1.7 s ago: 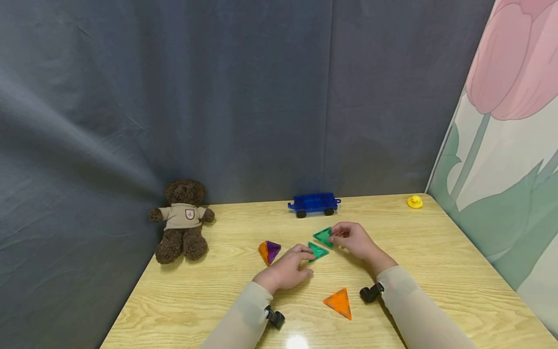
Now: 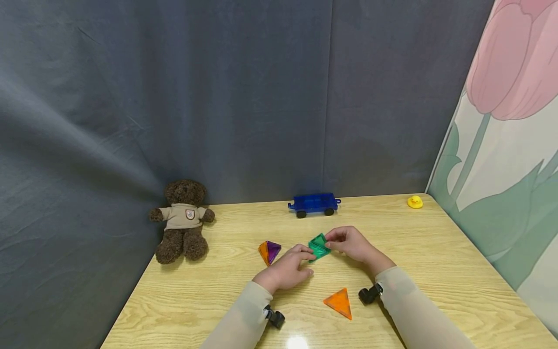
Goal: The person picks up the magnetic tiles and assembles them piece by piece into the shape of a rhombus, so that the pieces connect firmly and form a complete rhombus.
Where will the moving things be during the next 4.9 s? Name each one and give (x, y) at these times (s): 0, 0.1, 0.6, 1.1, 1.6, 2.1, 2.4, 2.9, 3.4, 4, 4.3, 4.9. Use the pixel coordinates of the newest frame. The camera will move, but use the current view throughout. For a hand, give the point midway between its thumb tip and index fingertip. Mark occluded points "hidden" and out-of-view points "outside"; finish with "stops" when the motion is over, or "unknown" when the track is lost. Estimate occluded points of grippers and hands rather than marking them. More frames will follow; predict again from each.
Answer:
orange triangular magnetic tile: (340, 302) (340, 302) (340, 302) (340, 302) (340, 302) (340, 302) (340, 302) (340, 302) (340, 302) (340, 303) (342, 300) (346, 292)
right hand: (331, 243) (331, 243) (330, 245) (331, 246) (335, 244) (339, 256) (340, 269) (342, 288) (343, 295) (345, 300) (348, 299) (352, 292)

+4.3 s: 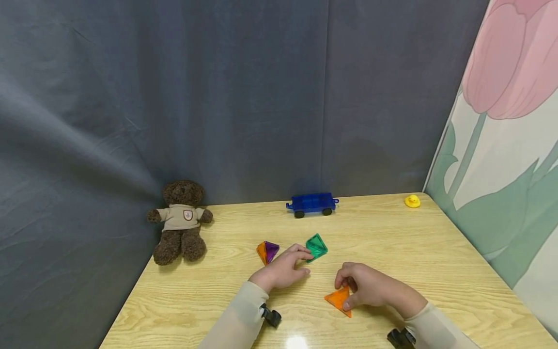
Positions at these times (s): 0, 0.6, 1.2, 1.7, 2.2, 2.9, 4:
orange triangular magnetic tile: (340, 300) (344, 291) (345, 290) (348, 287) (346, 280) (341, 273) (332, 251)
right hand: (346, 299) (350, 292) (352, 291) (353, 290) (352, 282) (350, 273) (343, 249)

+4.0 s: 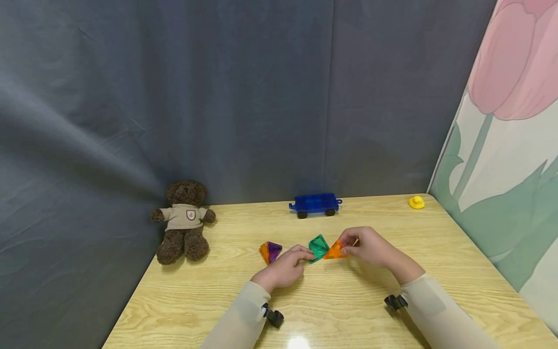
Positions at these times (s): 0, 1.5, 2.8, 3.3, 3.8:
orange triangular magnetic tile: (336, 252) (324, 251) stops
right hand: (347, 250) (334, 249) stops

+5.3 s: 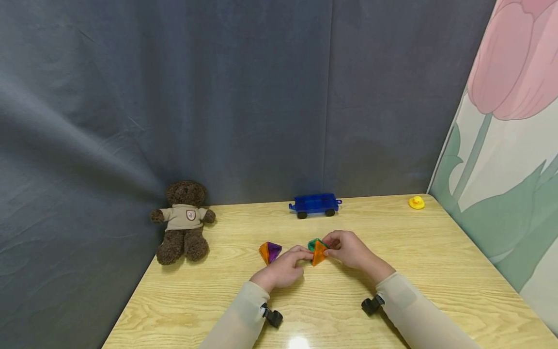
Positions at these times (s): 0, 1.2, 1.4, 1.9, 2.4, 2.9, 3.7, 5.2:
purple and orange magnetic tile assembly: (270, 252) (270, 252) (270, 252) (270, 252) (270, 252) (271, 254) (272, 255) (289, 259)
left hand: (316, 263) (314, 255) (311, 247) (292, 233) (278, 236) (277, 248) (279, 253) (293, 256)

